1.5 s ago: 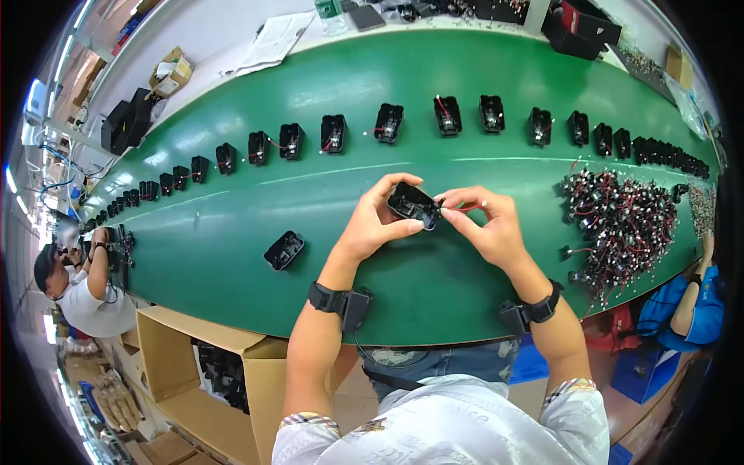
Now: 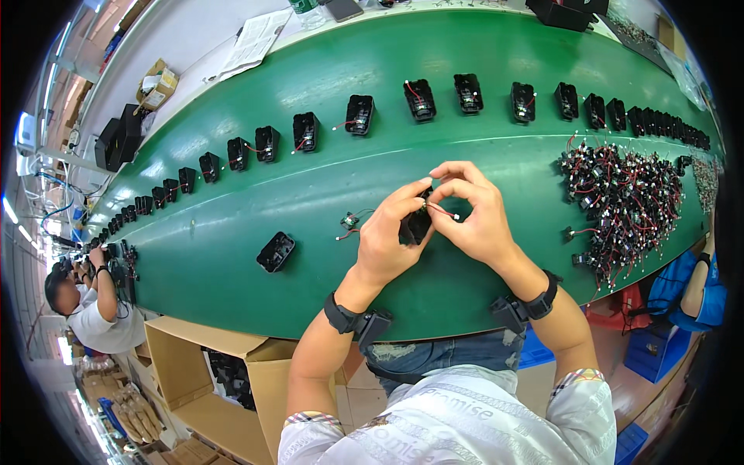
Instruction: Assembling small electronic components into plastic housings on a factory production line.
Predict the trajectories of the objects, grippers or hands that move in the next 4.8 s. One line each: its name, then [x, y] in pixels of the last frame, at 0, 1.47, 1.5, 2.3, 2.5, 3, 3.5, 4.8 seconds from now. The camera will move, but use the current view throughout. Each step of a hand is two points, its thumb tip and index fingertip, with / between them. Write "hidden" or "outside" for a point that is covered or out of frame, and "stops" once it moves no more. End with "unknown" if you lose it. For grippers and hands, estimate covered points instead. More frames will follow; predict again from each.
black plastic housing: [415, 219] [399, 216] [402, 217] [318, 112] [310, 113] [300, 127] stops
black plastic housing: [276, 252] [276, 252] [276, 252] [276, 252] [276, 252] [277, 242] [367, 155] [422, 196]
small component with red wire: hidden hidden hidden [365, 232] [365, 232] [365, 232] [419, 208] [438, 210]
left hand: [437, 220]/[418, 198] [404, 208]/[393, 166] [405, 207]/[399, 167] [291, 217]/[259, 203] [302, 250]/[263, 233] [299, 235]/[273, 220] [383, 150]/[366, 135] [421, 187]/[436, 161]
right hand: [434, 208]/[436, 199] [422, 251]/[412, 216] [422, 252]/[412, 218] [328, 141]/[331, 121] [315, 131]/[320, 113] [343, 180]/[339, 157] [425, 213]/[425, 199] [451, 211]/[447, 205]

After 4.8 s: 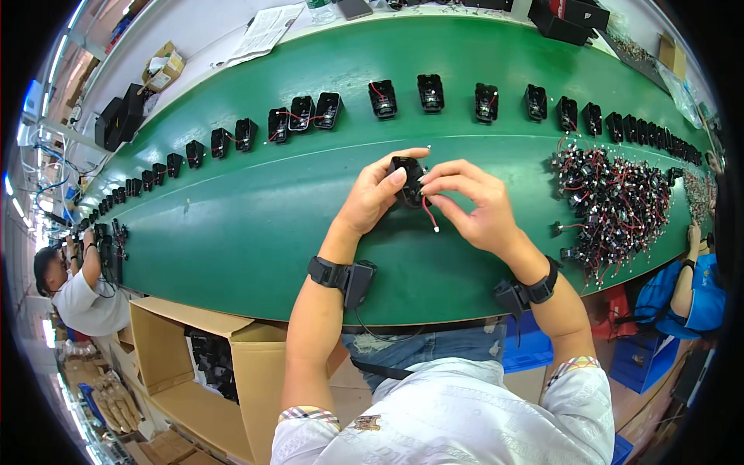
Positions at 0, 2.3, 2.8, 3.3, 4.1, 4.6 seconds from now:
black plastic housing: [408, 181] [332, 111] stops
right hand: [436, 198]/[432, 190] [418, 190]/[407, 165] [458, 169]/[447, 158] [453, 158]/[444, 134] [476, 151]/[470, 125] [478, 151]/[472, 130]

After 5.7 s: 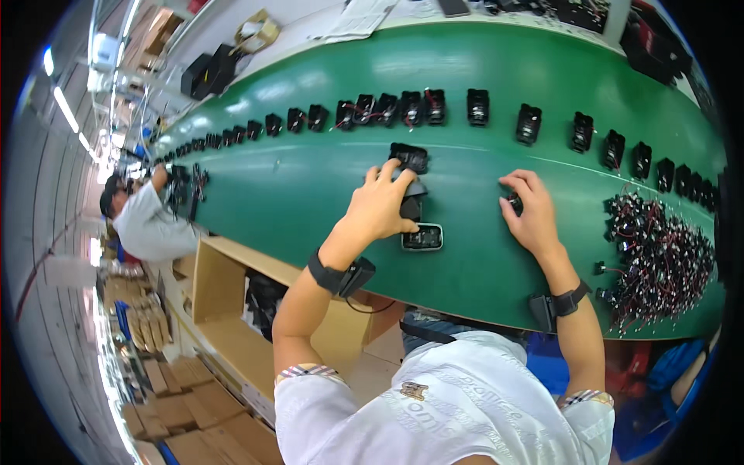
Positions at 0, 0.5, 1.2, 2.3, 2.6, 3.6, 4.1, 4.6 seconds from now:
black plastic housing: hidden hidden [506, 198] [506, 221] [497, 231] [498, 225] [502, 220] [493, 216]
small component with red wire: [514, 202] [526, 207] [537, 200] [515, 217] [506, 225] [504, 226] [515, 223] hidden
left hand: [409, 230]/[413, 179] [421, 212]/[389, 165] [499, 177]/[517, 184] [493, 211]/[514, 219] [491, 194]/[505, 234] [494, 187]/[500, 224] [484, 180]/[498, 210] [461, 175]/[474, 204]
right hand: [506, 202]/[507, 184] [514, 200]/[527, 176] [539, 197]/[540, 181] [525, 233]/[524, 225] [516, 245]/[517, 240] [512, 241]/[515, 237] [514, 236]/[516, 231] [485, 257]/[490, 229]

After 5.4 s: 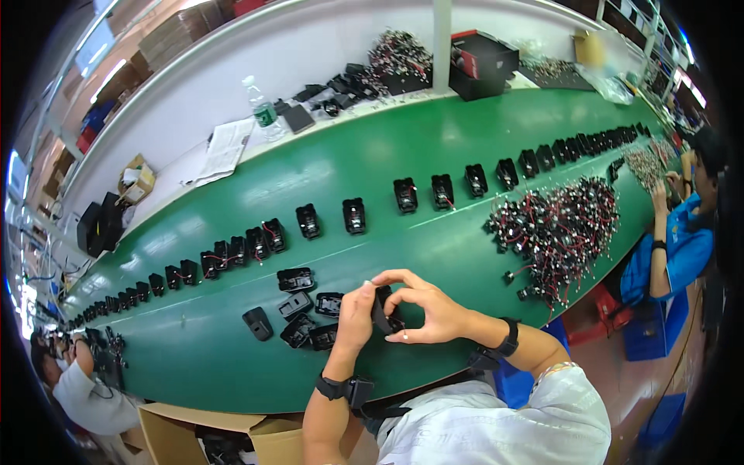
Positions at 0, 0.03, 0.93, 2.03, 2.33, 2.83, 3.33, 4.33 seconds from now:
black plastic housing: [385, 310] [384, 312] [382, 211] [396, 210] stops
black plastic housing: [295, 279] [295, 279] [295, 279] [402, 291] [402, 292] [377, 279] [384, 277] [396, 283]
bunch of small wired components: hidden hidden [509, 223] [507, 227] [483, 246] [442, 283] stops
small component with red wire: hidden hidden hidden hidden hidden hidden [452, 236] [436, 259]
left hand: [364, 283]/[383, 297] [366, 283]/[383, 299] [341, 283]/[318, 266] [407, 299]/[399, 275] [407, 299]/[398, 274] [390, 282]/[367, 261] [398, 286]/[374, 261] [412, 295]/[392, 265]
right hand: [394, 340]/[392, 316] [395, 341]/[393, 317] [391, 217]/[385, 198] [497, 241]/[512, 210] [475, 267]/[486, 236] [444, 294]/[444, 278] [454, 243]/[451, 230] [443, 261]/[444, 251]

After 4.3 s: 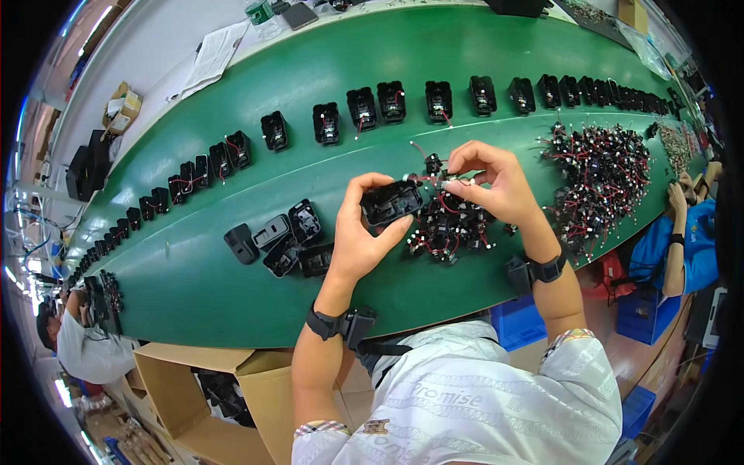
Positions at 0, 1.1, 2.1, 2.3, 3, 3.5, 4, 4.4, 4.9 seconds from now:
black plastic housing: [392, 203] [389, 199] [412, 220] [415, 222] [410, 218] [410, 221] [413, 228] [414, 224] [420, 224]
small component with red wire: [445, 179] [438, 176] [430, 224] [425, 226] [423, 231] [423, 234] [430, 239] [419, 239] hidden
left hand: [410, 221]/[388, 181] [411, 219]/[383, 176] [415, 247]/[407, 184] [413, 254]/[409, 195] [412, 234]/[407, 182] [412, 227]/[417, 182] [398, 233]/[422, 197] [399, 230]/[417, 196] [404, 224]/[415, 193]
right hand: [454, 183]/[455, 171] [447, 181]/[445, 172] [432, 230]/[440, 219] [427, 232]/[435, 223] [427, 230]/[437, 224] [434, 236]/[440, 228] [437, 240]/[443, 229] [435, 238]/[442, 231] [430, 247]/[434, 232]

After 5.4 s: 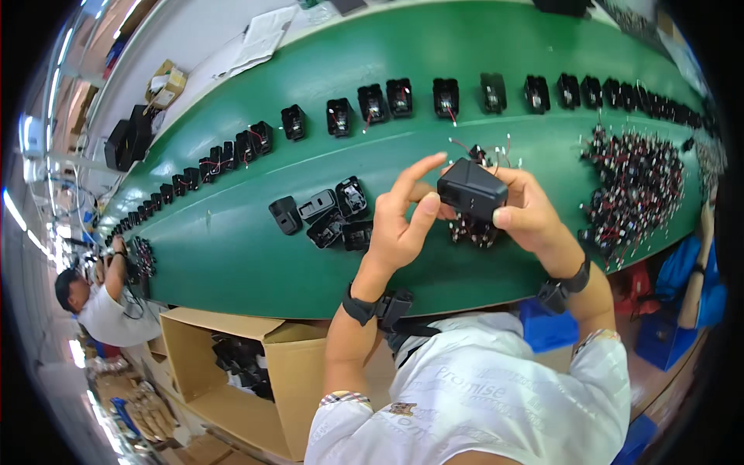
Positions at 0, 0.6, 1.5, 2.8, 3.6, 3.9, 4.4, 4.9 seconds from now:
black plastic housing: [472, 191] [308, 102] [304, 124] stops
black plastic housing: [352, 195] [352, 195] [352, 195] [407, 151] [421, 173] [437, 177] [432, 194] [423, 190]
small component with red wire: hidden hidden hidden [442, 141] [437, 145] [435, 156] [432, 175] [428, 198]
left hand: [434, 197]/[431, 153] [399, 239]/[358, 202] [378, 236]/[367, 216] [401, 152]/[390, 139] [387, 157]/[414, 144] [417, 165]/[424, 151] [406, 165]/[434, 161] [390, 155]/[432, 159]
right hand: [489, 222]/[467, 189] [319, 128]/[322, 108] [512, 147]/[513, 133] [452, 158]/[453, 144] [436, 159]/[442, 153] [434, 154]/[442, 148] [440, 179]/[434, 168] [444, 192]/[448, 185]

